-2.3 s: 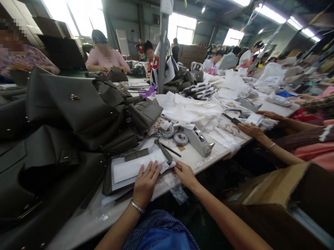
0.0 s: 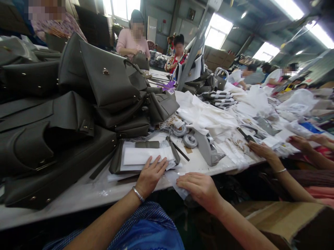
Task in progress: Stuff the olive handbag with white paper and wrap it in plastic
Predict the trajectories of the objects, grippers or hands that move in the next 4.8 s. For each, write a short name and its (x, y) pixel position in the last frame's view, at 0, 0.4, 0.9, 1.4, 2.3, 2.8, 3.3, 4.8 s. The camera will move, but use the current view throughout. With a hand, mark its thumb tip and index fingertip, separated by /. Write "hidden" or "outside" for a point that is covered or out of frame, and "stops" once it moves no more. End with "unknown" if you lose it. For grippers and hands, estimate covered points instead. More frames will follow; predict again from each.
translucent plastic wrapping strip: (177, 185) (179, 185) (173, 189) (173, 183) (173, 180) (173, 179) (173, 185) (166, 154)
right hand: (185, 186)/(178, 187) (188, 187)/(179, 188) (175, 167)/(169, 162) (174, 170)/(170, 170) (172, 173)/(168, 171) (171, 173)/(167, 171) (184, 192)/(175, 187) (164, 155)/(166, 149)

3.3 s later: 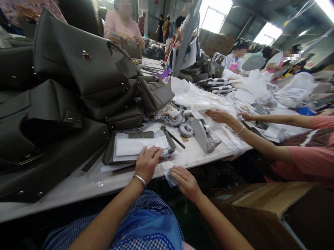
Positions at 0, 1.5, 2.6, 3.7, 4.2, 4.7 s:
translucent plastic wrapping strip: (169, 173) (161, 144) stops
right hand: (180, 179)/(170, 174) (159, 145)/(161, 139) (173, 129)/(173, 129) (233, 145)/(226, 148) (221, 153)/(221, 156) (190, 160)/(189, 162)

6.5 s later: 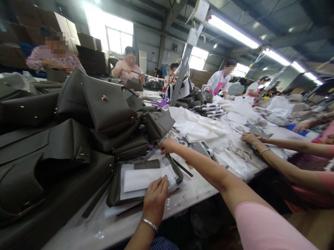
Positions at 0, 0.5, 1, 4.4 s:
left hand: (164, 190)/(169, 179) (165, 190)/(168, 179) (132, 204)/(143, 184) unknown
right hand: (161, 159)/(162, 155) (163, 169)/(159, 161) (168, 202)/(161, 185) (217, 201)/(212, 189)

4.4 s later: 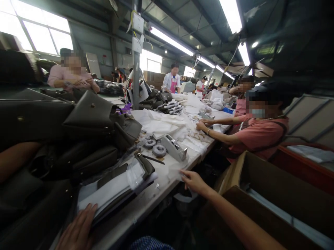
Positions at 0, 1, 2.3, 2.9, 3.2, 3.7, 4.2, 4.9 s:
olive handbag with white padding: hidden (108, 179) (111, 179) (109, 174) (113, 180) (120, 176) (140, 178) (135, 189)
translucent plastic wrapping strip: hidden (124, 164) (127, 166) (125, 161) (130, 166) (135, 160) (158, 174) (152, 185)
translucent plastic wrapping strip: (176, 174) (128, 217) (127, 221) (137, 220) (140, 223) (136, 214) (135, 221) (121, 179)
right hand: (182, 177)/(178, 171) (134, 172)/(131, 170) (132, 210)/(132, 198) (140, 206)/(140, 186) (130, 208)/(130, 185) (125, 199)/(124, 182) (137, 211)/(130, 204) (121, 169)/(128, 169)

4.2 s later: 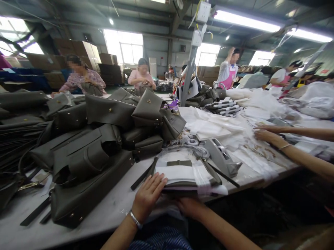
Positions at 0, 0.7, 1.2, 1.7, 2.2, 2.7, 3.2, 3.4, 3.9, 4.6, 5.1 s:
olive handbag with white padding: (180, 174) (175, 181) (175, 180) (178, 177) (178, 179) (178, 178) (175, 180) (176, 180) (173, 179) (176, 179) (176, 179)
translucent plastic wrapping strip: (202, 178) (192, 186) stops
translucent plastic wrapping strip: (170, 208) (162, 166) (163, 158) (161, 187) (158, 205) (161, 191) (163, 173) (164, 174) (165, 171) (165, 159) (164, 156)
left hand: (160, 189)/(166, 180) (160, 197)/(168, 188) (160, 196)/(169, 187) (160, 197)/(166, 186) (150, 195)/(158, 185) (157, 196)/(159, 181) (157, 196)/(160, 185) (157, 197)/(160, 186) (155, 197)/(160, 183) stops
right hand: (172, 201)/(167, 192) (164, 158)/(170, 160) (166, 141)/(168, 143) (162, 188)/(157, 187) (166, 200)/(156, 203) (165, 185)/(163, 174) (163, 178)/(160, 160) (164, 175)/(163, 163) (163, 169)/(164, 164) (165, 151)/(165, 149) (164, 144)/(164, 143)

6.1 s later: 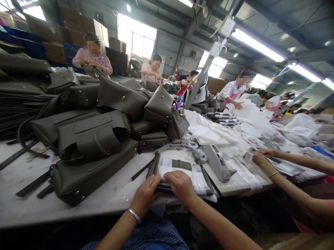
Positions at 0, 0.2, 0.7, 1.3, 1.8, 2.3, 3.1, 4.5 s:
translucent plastic wrapping strip: (164, 174) (165, 173) (165, 175) (164, 198) (172, 190) (168, 184) (169, 184) (162, 217)
left hand: (162, 190)/(162, 178) (162, 190)/(161, 177) (161, 190)/(162, 174) (161, 186)/(168, 175) stops
right hand: (167, 178)/(165, 179) (166, 180)/(163, 179) (167, 185)/(161, 182) (175, 209)/(167, 201) (182, 183)/(175, 176) (170, 159)/(171, 163) (167, 157)/(166, 161) (166, 238)/(159, 243)

